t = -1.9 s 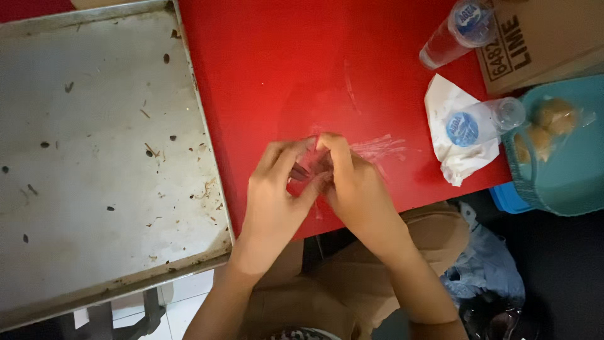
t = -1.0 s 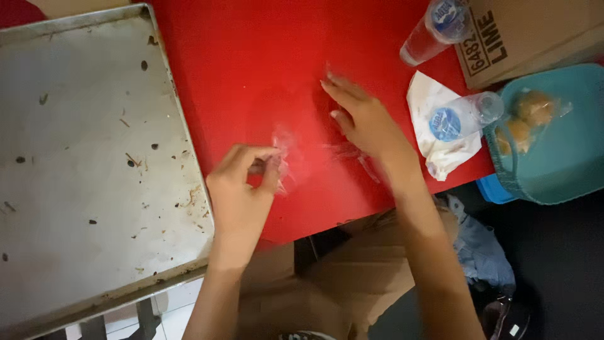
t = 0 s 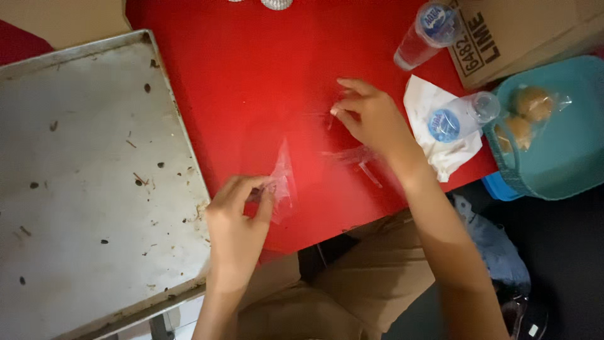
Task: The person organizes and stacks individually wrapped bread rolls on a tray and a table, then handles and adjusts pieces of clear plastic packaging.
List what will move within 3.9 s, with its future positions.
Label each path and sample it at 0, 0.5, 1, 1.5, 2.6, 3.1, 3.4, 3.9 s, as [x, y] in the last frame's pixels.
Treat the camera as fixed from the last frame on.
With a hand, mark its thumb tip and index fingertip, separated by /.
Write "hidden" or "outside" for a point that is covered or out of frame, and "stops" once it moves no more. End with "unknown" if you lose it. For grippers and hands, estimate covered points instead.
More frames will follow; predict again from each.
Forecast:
small clear plastic bag: [281, 181] [284, 176] [292, 168] [301, 162] [310, 165] [312, 173] [296, 192] [292, 181]
bunch of thin clear plastic strips: [353, 157] [353, 157] [346, 153] [367, 144] [367, 159] [360, 192] [300, 188] [306, 186]
left hand: [268, 190]/[274, 181] [271, 190]/[277, 182] [281, 184]/[287, 175] [287, 178]/[296, 171] [292, 178]/[295, 169] [294, 196]/[301, 183] [283, 190]/[291, 179] [287, 196]/[296, 183]
right hand: [337, 109]/[333, 105] [358, 110]/[343, 79] [344, 166]/[334, 140] [384, 186]/[374, 133] [377, 164]/[372, 160] [341, 205]/[349, 199] [313, 187]/[305, 190] [307, 185]/[299, 185]

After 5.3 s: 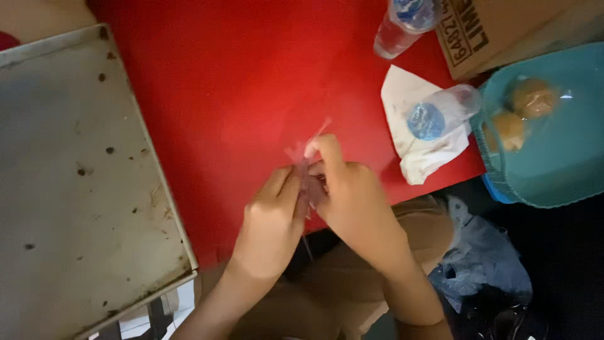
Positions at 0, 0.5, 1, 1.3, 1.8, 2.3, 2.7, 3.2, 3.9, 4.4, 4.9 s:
small clear plastic bag: [304, 179] [309, 158] [285, 149] [251, 155] [228, 149] [223, 151] [211, 137] [206, 136] [203, 140] [198, 133] [196, 136]
bunch of thin clear plastic strips: [309, 165] hidden hidden hidden hidden hidden hidden hidden hidden [195, 137] [194, 144]
left hand: [298, 192]/[302, 172] [296, 161]/[298, 169] [276, 172]/[279, 146] [240, 170]/[246, 145] [216, 153]/[217, 149] [210, 156]/[215, 155] [202, 151]/[199, 140] [187, 155]/[183, 123] [186, 138]/[179, 126] [171, 135]/[179, 130] [183, 143]/[173, 125]
right hand: [312, 182]/[312, 159] [331, 166]/[313, 145] [302, 174]/[272, 162] [278, 168]/[246, 166] [254, 166]/[243, 172] [240, 177]/[217, 165] [216, 137]/[193, 140] [217, 138]/[186, 128] [218, 142]/[195, 141] [211, 137]/[193, 145] [190, 150]/[175, 133]

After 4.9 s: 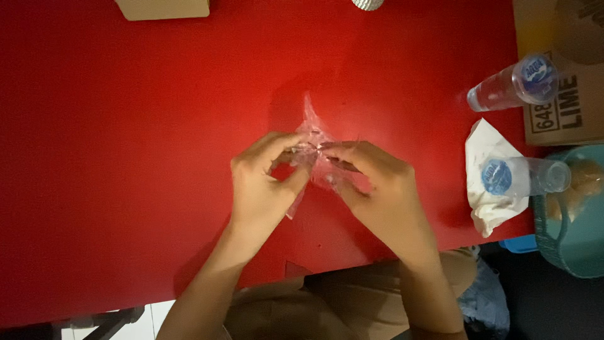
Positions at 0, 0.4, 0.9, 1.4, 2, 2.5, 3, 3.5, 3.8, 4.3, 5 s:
small clear plastic bag: [313, 149] [307, 147] [323, 153] [334, 127] [342, 111] stops
bunch of thin clear plastic strips: [330, 165] [336, 192] [324, 181] [331, 172] [386, 199] [382, 206] [387, 211] [374, 212] [362, 203] [349, 216] [350, 209]
left hand: [306, 157]/[311, 139] [294, 147]/[299, 136] [295, 159]/[310, 132] [303, 164]/[313, 124] [337, 208]/[352, 180] [367, 233]/[413, 237] [371, 231]/[381, 216] [355, 225]/[378, 209] [333, 228]/[369, 184] [332, 211]/[345, 194] [369, 243]/[361, 174]
right hand: [327, 171]/[321, 152] [334, 218]/[325, 189] [329, 183]/[309, 171] [336, 189]/[322, 171] [395, 222]/[385, 210] [354, 240]/[352, 217] [404, 236]/[400, 215] [371, 245]/[392, 212] [344, 217]/[344, 192] [363, 232]/[354, 224] [362, 206]/[358, 201]

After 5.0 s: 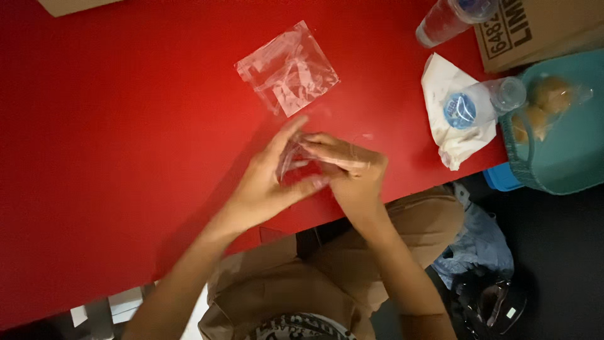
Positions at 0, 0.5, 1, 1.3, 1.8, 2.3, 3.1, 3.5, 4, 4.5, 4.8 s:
bunch of thin clear plastic strips: [300, 157] [291, 125] [274, 132] [279, 116] [289, 128] [347, 139] [350, 90] [338, 92] [327, 74] [334, 76] [371, 82]
left hand: [323, 187]/[305, 121] [290, 111]/[294, 112] [253, 83]/[253, 126] [269, 89]/[282, 92] [277, 97]/[302, 133] [331, 82]/[326, 131] [343, 66]/[349, 93] [329, 68]/[353, 58] [324, 72]/[337, 48] [321, 71]/[335, 44] [364, 90]/[355, 55]
right hand: [312, 152]/[306, 147] [286, 158]/[271, 144] [305, 146]/[284, 143] [289, 103]/[276, 103] [288, 139]/[282, 128] [352, 150]/[359, 107] [357, 108]/[349, 96] [344, 119]/[329, 107] [338, 71]/[327, 71] [334, 93]/[320, 89] [371, 77]/[369, 78]

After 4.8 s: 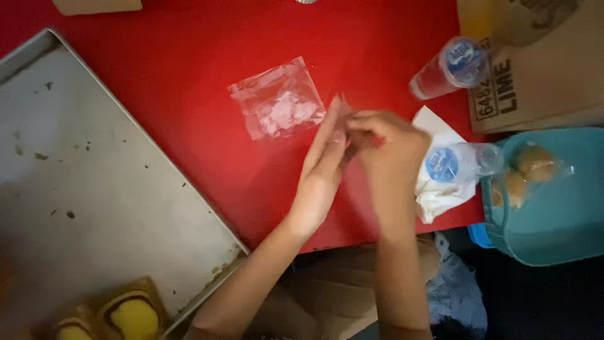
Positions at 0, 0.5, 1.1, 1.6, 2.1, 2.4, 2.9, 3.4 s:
small clear plastic bag: [277, 99] [282, 97] [293, 104] [313, 130] [308, 130] [309, 125] [314, 127] [317, 131]
bunch of thin clear plastic strips: [351, 127] [372, 119] [362, 126] [392, 107] [362, 120] [359, 132] [315, 151] [315, 139]
left hand: [339, 136]/[337, 101] [317, 108]/[303, 73] [281, 94]/[282, 63] [299, 155]/[322, 89] [291, 146]/[294, 131] [304, 129]/[295, 124] [306, 122]/[299, 118] [306, 129]/[299, 128]
right hand: [352, 122]/[349, 124] [381, 126]/[372, 114] [369, 147]/[357, 128] [398, 110]/[385, 101] [372, 123]/[369, 128] [360, 135]/[361, 128] [315, 155]/[312, 152] [304, 169]/[304, 143]

